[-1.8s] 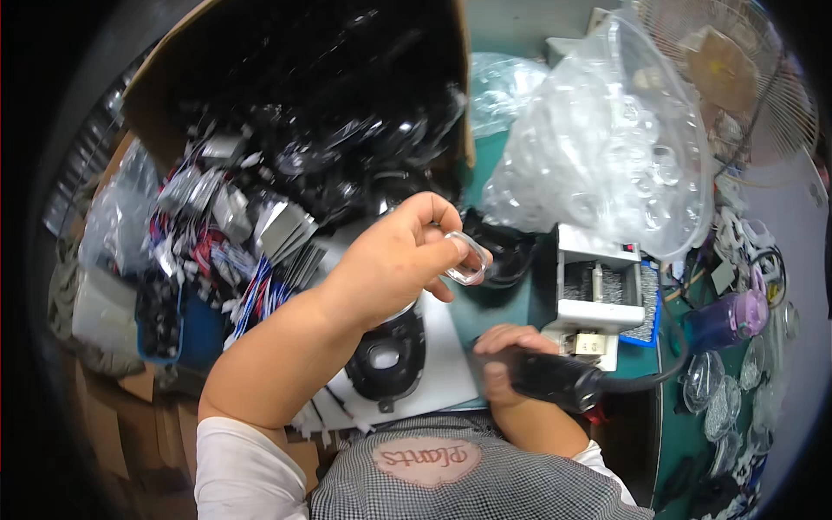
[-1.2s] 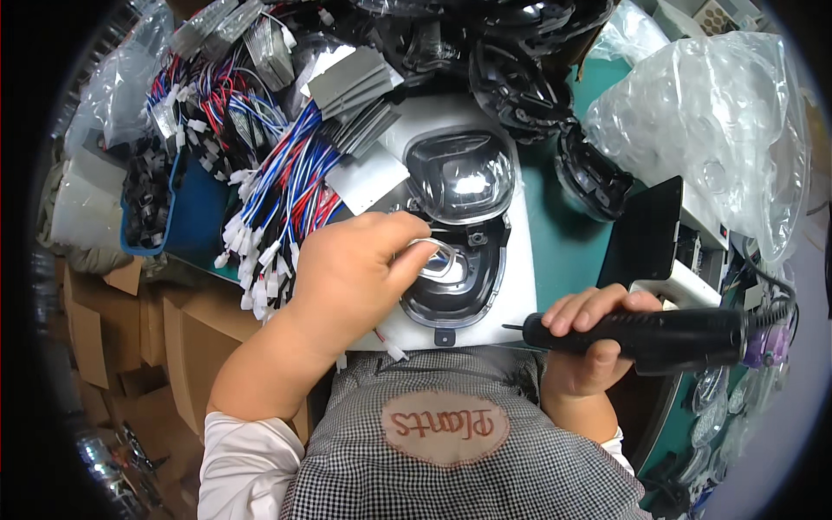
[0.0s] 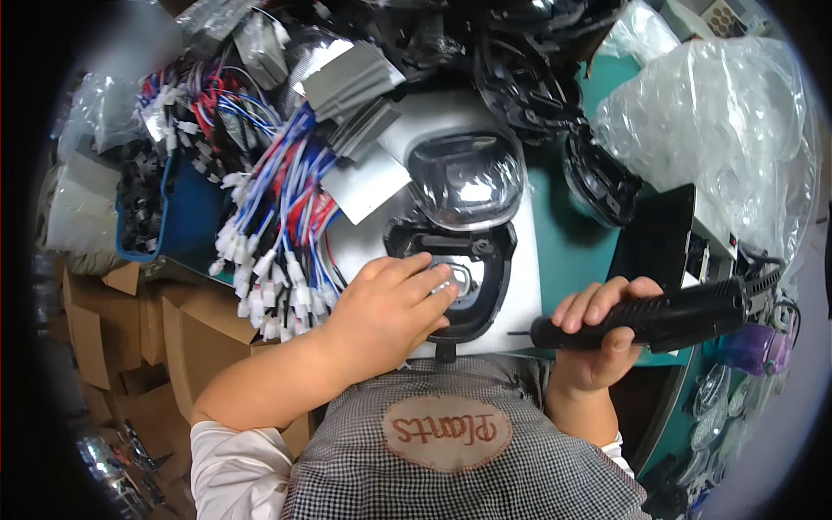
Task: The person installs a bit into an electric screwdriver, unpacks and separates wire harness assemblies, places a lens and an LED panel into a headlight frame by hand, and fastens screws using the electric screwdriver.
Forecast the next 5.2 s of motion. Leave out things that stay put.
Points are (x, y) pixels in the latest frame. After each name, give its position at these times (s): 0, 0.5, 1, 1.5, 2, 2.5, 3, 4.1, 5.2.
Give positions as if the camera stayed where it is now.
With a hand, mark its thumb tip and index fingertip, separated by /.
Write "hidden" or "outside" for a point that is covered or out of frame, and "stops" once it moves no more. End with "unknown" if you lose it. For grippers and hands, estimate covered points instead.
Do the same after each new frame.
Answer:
black electric screwdriver: (646, 321) (660, 324) (671, 341) (676, 360) (681, 344) (684, 361) (680, 379) (682, 381) (701, 403)
small clear lens: (451, 281) (456, 280) (462, 286) (467, 291) stops
small black plastic bracket: hidden hidden hidden hidden hidden (124, 162) (421, 302) (470, 290) (471, 294)
left hand: (440, 332)/(453, 289) (454, 339)/(481, 289) (464, 348)/(498, 309) (336, 341)/(327, 312) (136, 183)/(134, 162) (127, 171)/(125, 167) (392, 333)/(402, 322) (449, 329)/(456, 299) (297, 85)/(345, 1)
right hand: (624, 343)/(639, 276) (645, 329)/(656, 278) (663, 340)/(678, 287) (675, 376)/(699, 308) (680, 354)/(691, 295) (688, 380)/(706, 317) (686, 407)/(705, 338) (691, 411)/(708, 344) (704, 425)/(726, 365)

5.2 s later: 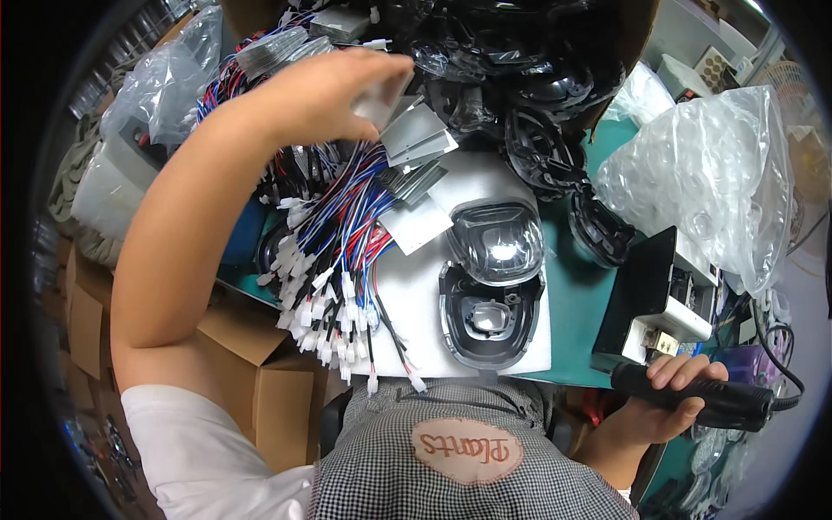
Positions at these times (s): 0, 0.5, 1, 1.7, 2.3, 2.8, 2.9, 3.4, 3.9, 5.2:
black electric screwdriver: (693, 395) (718, 407) (734, 403) (726, 396) (700, 394) (684, 368) (682, 366) (669, 360) (642, 343) (615, 326)
silver LED panel with wires: (385, 97) (362, 174) (341, 281) (391, 308) (462, 316) (483, 317) (485, 311) (485, 317) (490, 316) (492, 314)
clear domed headlight cover: (497, 242) (497, 242) (497, 242) (497, 242) (497, 242) (493, 196) (489, 220) stops
right hand: (698, 410)/(711, 362) (723, 452)/(748, 377) (730, 464)/(756, 374) (729, 441)/(744, 365) (716, 465)/(731, 355) (702, 449)/(714, 332) (703, 447)/(713, 331) (699, 441)/(704, 322) (677, 424)/(668, 299) (592, 418)/(685, 254)

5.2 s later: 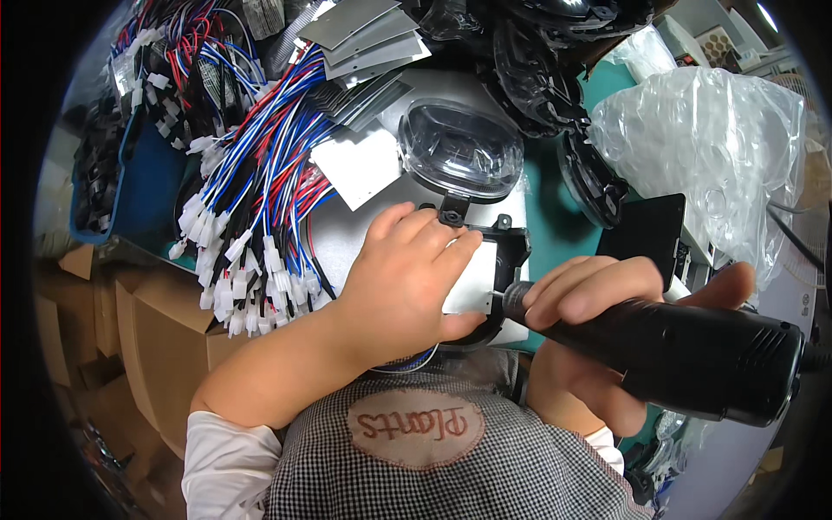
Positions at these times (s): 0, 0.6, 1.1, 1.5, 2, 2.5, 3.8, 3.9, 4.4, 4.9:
black electric screwdriver: (657, 341) (647, 333) (684, 327) (689, 345) (705, 356) (706, 359) (684, 356) (681, 354) (684, 354) (678, 347)
left hand: (468, 315)/(475, 240) (461, 313)/(476, 238) (468, 316)/(462, 236) (473, 310)/(487, 282) (466, 295)/(480, 279) (467, 294)/(481, 294) (449, 322)/(470, 240) (448, 318)/(466, 238) (451, 322)/(467, 245) (467, 319)/(469, 232)
right hand: (613, 457)/(751, 261) (632, 459)/(740, 277) (719, 429)/(720, 290) (731, 443)/(740, 312) (739, 450)/(791, 324) (730, 455)/(790, 325) (700, 455)/(778, 329) (694, 456)/(777, 330) (698, 459)/(778, 333) (688, 454)/(768, 325)

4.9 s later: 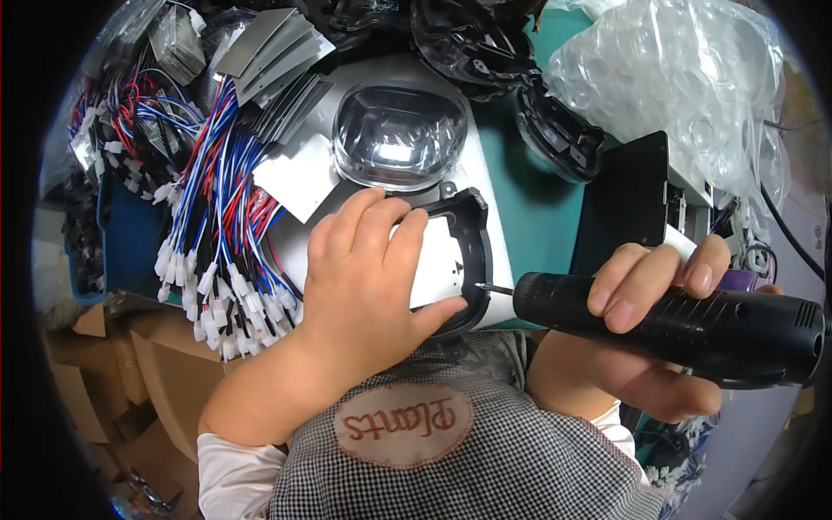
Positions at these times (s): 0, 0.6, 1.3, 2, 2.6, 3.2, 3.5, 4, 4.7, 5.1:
black electric screwdriver: (672, 322) (652, 307) (629, 321) (718, 348) (656, 339) (615, 335) (599, 347) (704, 328) (742, 350) (736, 338)
black headlight frame: (429, 264) (435, 262) (433, 260) (428, 266) (437, 267) (443, 268) (442, 267) (440, 267) (447, 265) (447, 265)
silver LED panel with wires: (426, 263) (433, 259) (435, 260) (429, 266) (441, 262) (445, 262) (445, 263) (443, 264) (449, 260) (451, 261)
left hand: (445, 308)/(423, 218) (455, 303)/(424, 215) (455, 304)/(432, 219) (446, 310)/(432, 224) (449, 304)/(451, 221) (458, 306)/(451, 226) unknown
right hand: (692, 454)/(787, 286) (681, 451)/(778, 269) (595, 453)/(776, 269) (731, 455)/(808, 315) (680, 460)/(782, 299) (639, 476)/(777, 285) (593, 466)/(693, 272) (753, 402)/(787, 277) (767, 362)/(783, 325) (756, 338)/(775, 309)

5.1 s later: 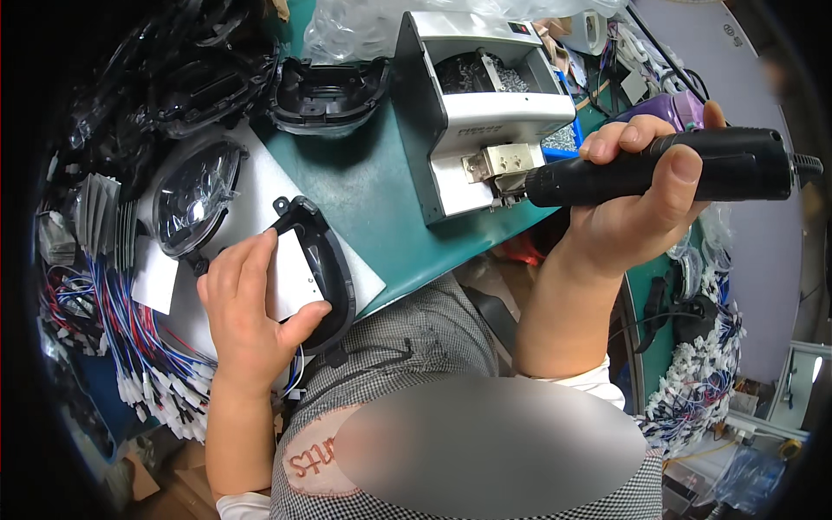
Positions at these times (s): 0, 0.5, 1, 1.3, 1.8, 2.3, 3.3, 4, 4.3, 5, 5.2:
black electric screwdriver: (660, 170) (631, 180) (514, 197) (606, 249) (675, 201) (663, 176) (661, 177) (643, 195) (648, 190) (700, 232) (705, 241)
left hand: (328, 310)/(267, 238) (309, 308)/(267, 237) (293, 328)/(234, 262) (350, 334)/(342, 320) (365, 326)/(392, 347) (384, 299)/(415, 312) (434, 290)/(460, 297) (462, 279)/(477, 280) (406, 243)/(449, 259) (497, 186)/(494, 251) (618, 159)/(583, 205)
right hand: (684, 151)/(702, 105) (740, 210)/(691, 69) (727, 280)/outside (785, 371)/(736, 21) (723, 212)/(727, 136) (718, 181)/(692, 91) (702, 174)/(705, 107) (738, 215)/(678, 82) (737, 207)/(689, 92) (741, 265)/(731, 175) (735, 268)/(724, 188)

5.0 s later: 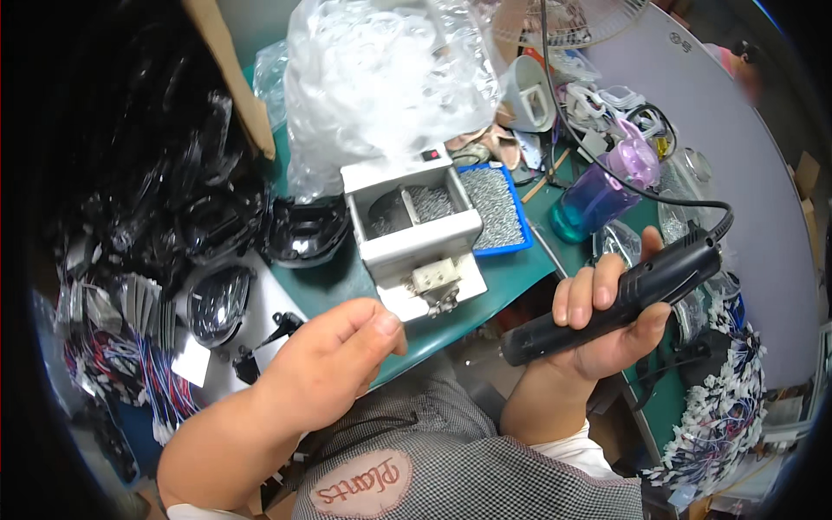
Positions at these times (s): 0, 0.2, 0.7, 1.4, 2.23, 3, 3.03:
black electric screwdriver: (616, 299) (635, 302) (584, 306) (578, 330) (601, 320) (371, 410) (369, 404)
left hand: (384, 313)/(397, 354) (488, 268)/(470, 310) (682, 163)/(663, 183) (669, 53)/(669, 34) (303, 360)/(304, 319) (318, 433)/(323, 418) (312, 430)/(317, 419)
right hand: (671, 318)/(651, 225) (676, 319)/(658, 236) (583, 344)/(554, 275) (560, 374)/(548, 296) (683, 349)/(658, 221) (440, 496)/(378, 284) (436, 483)/(376, 274)

